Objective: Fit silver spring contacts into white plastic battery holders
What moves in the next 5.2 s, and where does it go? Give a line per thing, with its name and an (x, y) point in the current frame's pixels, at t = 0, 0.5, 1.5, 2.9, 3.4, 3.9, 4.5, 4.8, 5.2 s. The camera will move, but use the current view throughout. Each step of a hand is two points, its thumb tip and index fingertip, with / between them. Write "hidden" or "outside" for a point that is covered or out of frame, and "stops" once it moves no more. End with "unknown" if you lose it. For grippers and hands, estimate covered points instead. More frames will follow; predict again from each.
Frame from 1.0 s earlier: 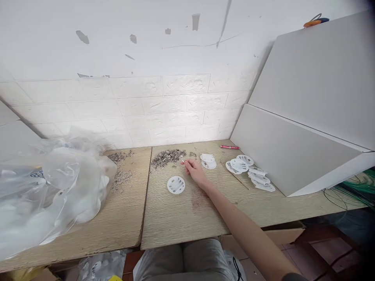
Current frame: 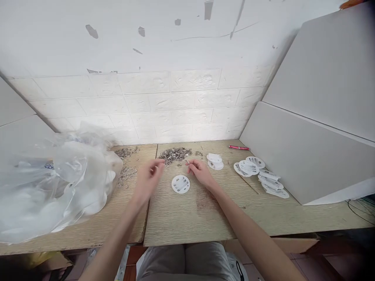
round white plastic battery holder: (180, 184) (182, 182) (176, 175) (261, 164) stops
round white plastic battery holder: (214, 158) (214, 158) (214, 158) (214, 158) (214, 158) (213, 158) (156, 162) (161, 164) (165, 163)
left hand: (161, 163)/(163, 160) (188, 193)/(187, 172) (179, 178)/(180, 166) (180, 177)/(178, 159) (179, 176)/(174, 156) (179, 176)/(175, 157) (160, 158)/(161, 161) (166, 163)/(163, 158) (168, 166)/(165, 155)
right hand: (190, 164)/(185, 165) (187, 166)/(186, 169) (184, 172)/(182, 175) (268, 157)/(273, 164) (246, 155)/(240, 153) (213, 161)/(211, 152) (178, 159)/(177, 160) (180, 165)/(177, 166) (184, 164)/(178, 166)

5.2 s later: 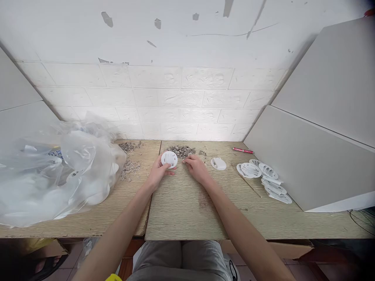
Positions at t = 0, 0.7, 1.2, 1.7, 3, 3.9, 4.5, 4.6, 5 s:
round white plastic battery holder: (169, 160) (170, 162) (170, 162) (172, 165) (177, 170) (177, 173) (175, 173) (174, 174) (179, 161)
left hand: (173, 163)/(170, 152) (177, 165)/(172, 153) (176, 164)/(172, 158) (179, 169)/(172, 154) (184, 168)/(183, 163) (179, 165)/(179, 167) (179, 167)/(177, 167) (178, 169)/(176, 168) (178, 161)/(179, 158)
right hand: (188, 162)/(182, 164) (187, 160)/(183, 160) (186, 158)/(183, 156) (185, 159)/(184, 159) (178, 163)/(178, 164) (176, 166)/(179, 163) (176, 166)/(176, 164) (176, 166)/(176, 166) (182, 159)/(184, 159)

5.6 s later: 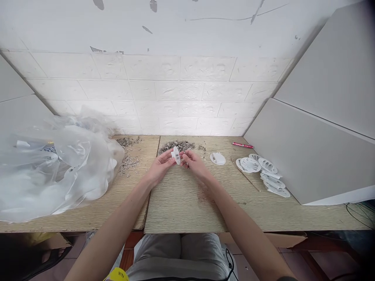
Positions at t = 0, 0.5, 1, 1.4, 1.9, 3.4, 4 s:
left hand: (175, 158)/(177, 149) (175, 158)/(175, 149) (177, 160)/(176, 152) (178, 162)/(176, 153) (178, 162)/(176, 154) (177, 163)/(176, 152) (176, 158)/(174, 157)
right hand: (183, 154)/(180, 156) (184, 160)/(178, 160) (184, 163)/(180, 165) (183, 164)/(181, 166) (184, 164)/(180, 166) (185, 155)/(181, 153) (188, 151)/(179, 154)

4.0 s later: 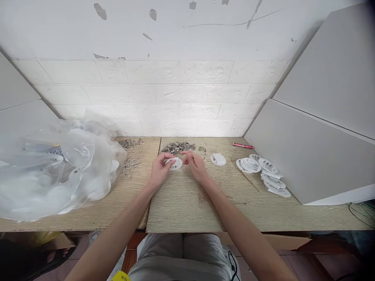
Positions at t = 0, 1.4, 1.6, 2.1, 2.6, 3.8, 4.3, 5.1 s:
round white plastic battery holder: (174, 163) (177, 164) (177, 166) (183, 182) (182, 186) (189, 168) stops
left hand: (176, 160)/(174, 159) (177, 160)/(177, 161) (178, 159)/(178, 159) (184, 182)/(183, 180) (189, 183)/(181, 179) (144, 156)/(143, 163) (186, 159)/(180, 156) (192, 175)/(186, 163)
right hand: (188, 153)/(180, 155) (180, 160)/(177, 159) (180, 159)/(180, 161) (186, 180)/(190, 177) (187, 180)/(188, 180) (195, 159)/(192, 160) (184, 159)/(182, 159) (191, 160)/(190, 162)

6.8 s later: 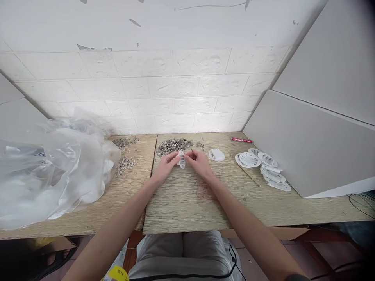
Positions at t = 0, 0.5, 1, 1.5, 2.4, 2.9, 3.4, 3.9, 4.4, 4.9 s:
left hand: (181, 156)/(186, 154) (182, 156)/(186, 153) (183, 157)/(186, 153) (181, 155)/(185, 154) (174, 148)/(179, 154) (175, 150)/(182, 155) (179, 153)/(184, 159) (181, 156)/(186, 160) (173, 149)/(180, 154) (177, 152)/(183, 158)

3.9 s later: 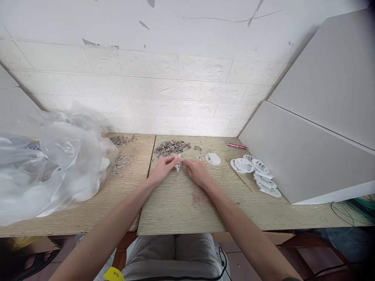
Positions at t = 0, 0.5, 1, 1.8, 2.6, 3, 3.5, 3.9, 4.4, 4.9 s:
left hand: (180, 157)/(183, 162) (172, 151)/(178, 156) (176, 153)/(181, 160) (181, 157)/(185, 164) (181, 158)/(185, 160) (181, 159)/(186, 159) (184, 161)/(186, 156) (181, 158)/(182, 157) (180, 160)/(179, 162) (183, 161)/(182, 163)

